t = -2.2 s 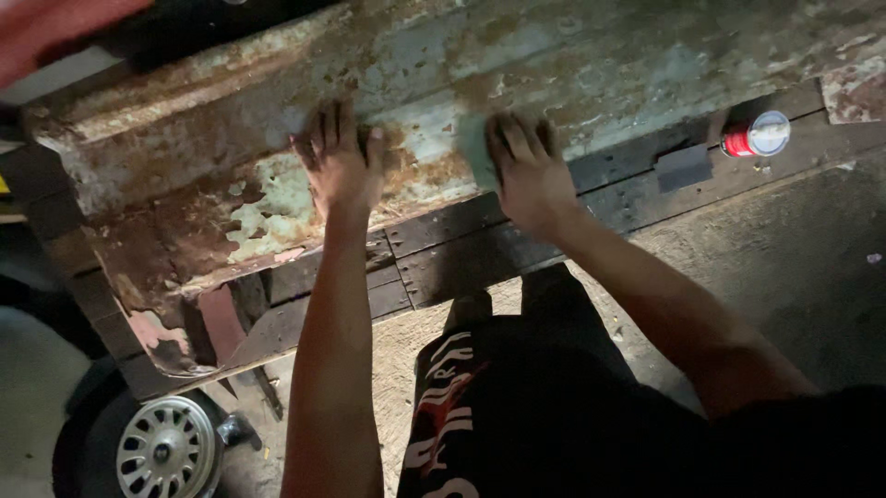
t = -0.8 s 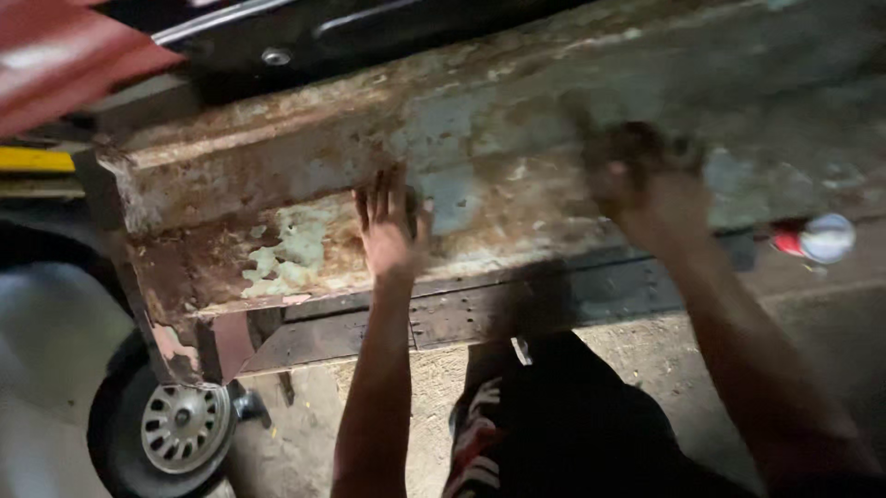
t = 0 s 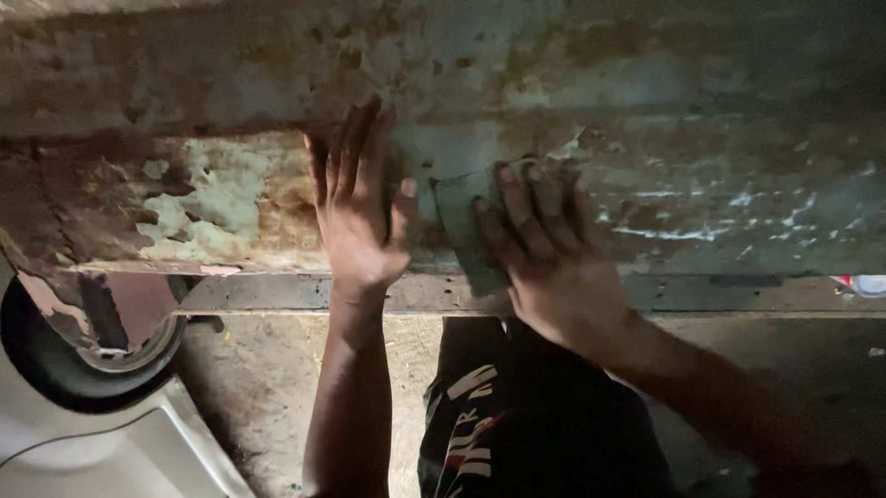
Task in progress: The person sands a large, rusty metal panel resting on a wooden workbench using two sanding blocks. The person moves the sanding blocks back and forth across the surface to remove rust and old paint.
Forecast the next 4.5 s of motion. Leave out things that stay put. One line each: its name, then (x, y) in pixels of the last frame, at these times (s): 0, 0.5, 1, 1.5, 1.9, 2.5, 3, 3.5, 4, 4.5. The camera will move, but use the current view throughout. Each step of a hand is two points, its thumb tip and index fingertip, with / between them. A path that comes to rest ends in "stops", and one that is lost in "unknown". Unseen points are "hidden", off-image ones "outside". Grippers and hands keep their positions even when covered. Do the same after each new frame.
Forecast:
green sanding pad: (487, 221) (516, 213) (714, 131) (708, 67) (699, 70) (594, 153) (546, 170) (646, 169) outside outside
large rusty metal panel: (568, 118) (577, 109) (586, 72) (589, 53) (588, 50) (576, 38) (583, 38) stops
left hand: (405, 179)/(385, 110) (406, 172)/(393, 112) (428, 157)/(421, 93) (538, 149)/(523, 87) (551, 163)/(535, 79) (434, 130)/(412, 62) (435, 127)/(417, 69) (460, 123)/(435, 60) (662, 159)/(692, 98) outside
right hand: (507, 251)/(485, 199) (531, 251)/(515, 178) (684, 160)/(682, 96) (691, 112)/(698, 55) (683, 109)/(692, 54) (592, 187)/(587, 164) (546, 206)/(542, 143) (629, 206)/(647, 145) outside outside

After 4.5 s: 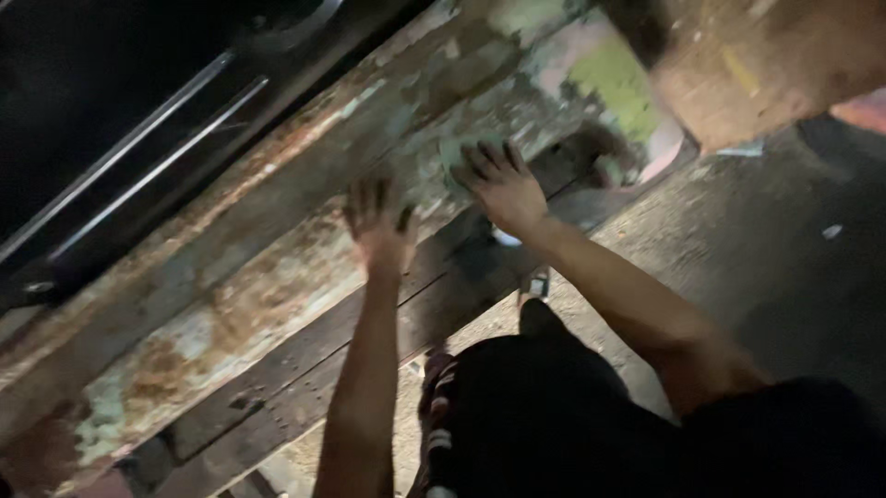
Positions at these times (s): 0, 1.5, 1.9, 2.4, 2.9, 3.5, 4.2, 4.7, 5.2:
green sanding pad: (468, 160) (689, 80) (694, 67) (667, 62) (476, 129) (465, 77) (438, 113) (432, 95) (450, 90)
large rusty metal panel: (339, 221) (339, 221) (339, 221) (339, 221) (339, 221) (306, 241) (313, 239) stops
left hand: (415, 207)/(389, 174) (608, 120)/(606, 75) (617, 121)/(610, 79) (573, 138)/(572, 93) (344, 195)/(315, 175) (316, 213)/(292, 202) (323, 214)/(296, 200) (325, 213)/(298, 202) (340, 195)/(315, 173)
right hand: (482, 189)/(458, 164) (689, 117)/(687, 87) (693, 102)/(693, 76) (664, 98)/(657, 70) (494, 150)/(491, 131) (458, 102)/(483, 119) (435, 145)/(432, 110) (427, 122)/(423, 96) (435, 112)/(435, 83)

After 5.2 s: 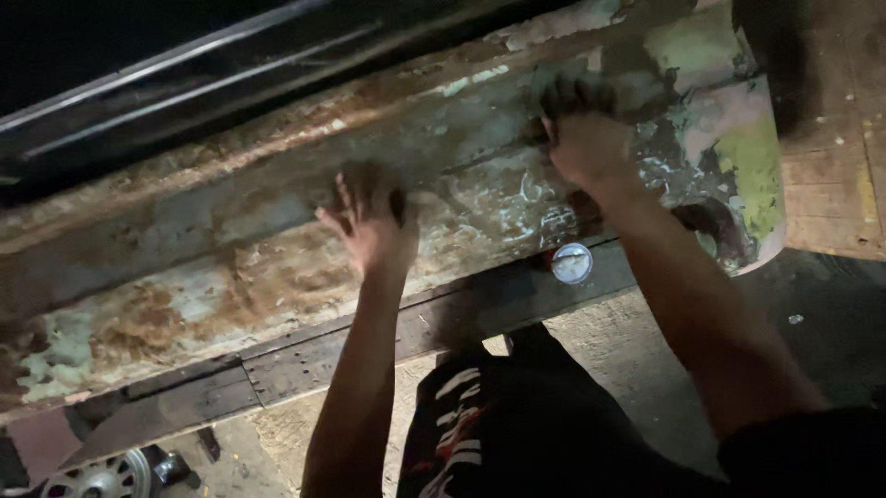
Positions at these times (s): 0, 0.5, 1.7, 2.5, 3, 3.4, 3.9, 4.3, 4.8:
green sanding pad: (568, 100) (552, 109) (537, 108) (576, 125) (577, 131) (588, 96) (593, 90) (622, 68) (592, 70)
large rusty metal panel: (339, 214) (333, 218) (357, 206) (356, 214) (358, 216) (356, 199) (342, 182) (337, 196) (338, 207)
left hand: (408, 199)/(382, 166) (431, 144)/(390, 95) (431, 147)/(396, 97) (421, 144)/(394, 102) (425, 137)/(394, 96) (423, 132)/(394, 92) (429, 118)/(399, 68) (428, 97)/(401, 46) (442, 154)/(419, 109)
right hand: (544, 122)/(550, 86) (533, 144)/(541, 106) (520, 148)/(528, 101) (566, 154)/(577, 124) (556, 164)/(567, 124) (566, 134)/(579, 94) (571, 125)/(588, 85) (614, 127)/(623, 124) (558, 107)/(573, 69)

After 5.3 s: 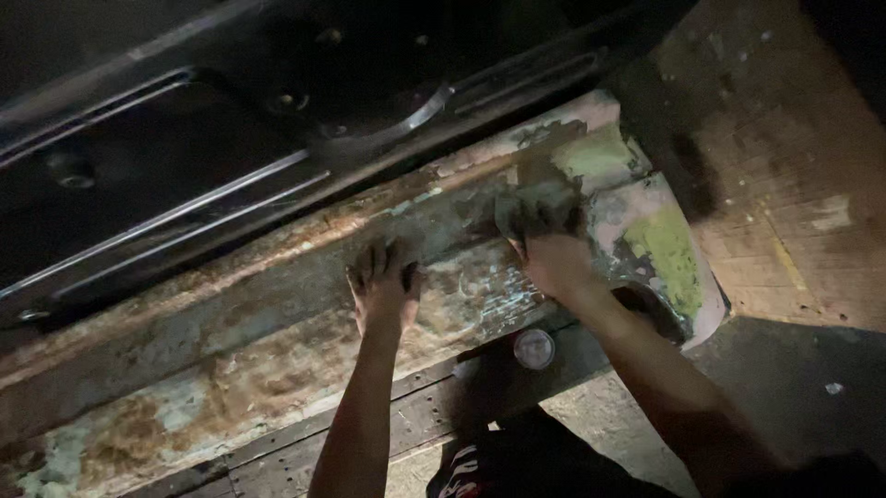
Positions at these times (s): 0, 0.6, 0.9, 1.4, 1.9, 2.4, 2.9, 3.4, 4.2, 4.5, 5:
green sanding pad: (521, 213) (522, 198) (519, 231) (511, 226) (504, 225) (499, 221) (515, 206) (544, 205) (559, 203) (535, 217) (527, 206)
left hand: (422, 273)/(396, 236) (423, 280)/(400, 247) (426, 279)/(403, 249) (426, 282)/(405, 253) (427, 283)/(402, 252) (425, 286)/(403, 254) (426, 284)/(403, 254) (423, 287)/(408, 253) stops
right hand: (512, 235)/(511, 205) (507, 219)/(514, 191) (510, 261)/(509, 229) (506, 259)/(507, 231) (498, 245)/(504, 226) (487, 241)/(491, 220) (505, 229)/(514, 209) (527, 232)/(542, 235) (542, 224)/(553, 229) (520, 244)/(528, 209) (517, 237)/(529, 241)

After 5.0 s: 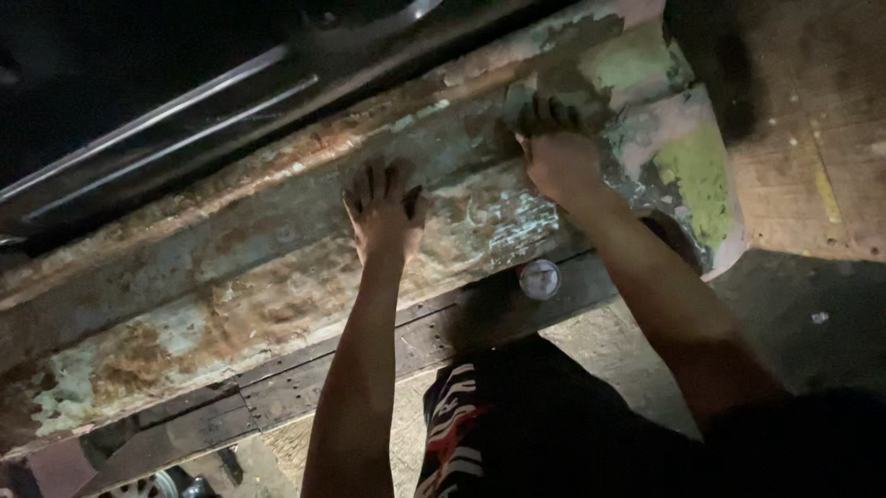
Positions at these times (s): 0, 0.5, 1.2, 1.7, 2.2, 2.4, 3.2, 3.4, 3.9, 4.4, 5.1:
green sanding pad: (540, 113) (545, 108) (536, 144) (528, 132) (531, 98) (537, 133) (541, 109) (542, 121) (502, 109) (486, 127) (499, 169)
right hand: (525, 151)/(538, 156) (525, 132)/(537, 119) (522, 172)/(525, 132) (519, 167)/(519, 135) (523, 143)/(546, 153) (524, 161)/(528, 122) (531, 150)/(542, 129) (518, 148)/(523, 109) (496, 142)/(509, 118) (476, 156)/(480, 119) (496, 209)/(496, 166)

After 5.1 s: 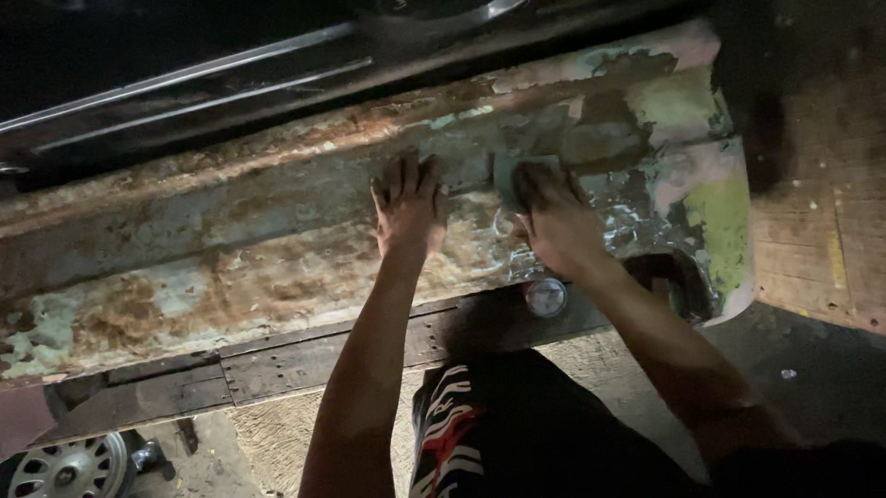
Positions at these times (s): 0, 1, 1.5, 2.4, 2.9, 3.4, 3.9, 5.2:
green sanding pad: (523, 180) (546, 118) (560, 146) (532, 146) (574, 109) (546, 146) (533, 169) (562, 131)
right hand: (515, 219)/(520, 176) (535, 141)/(549, 143) (538, 159)/(549, 148) (516, 162)/(521, 152) (558, 122)/(571, 124) (532, 167)/(538, 140) (524, 201)/(522, 175) (538, 151)/(552, 133)

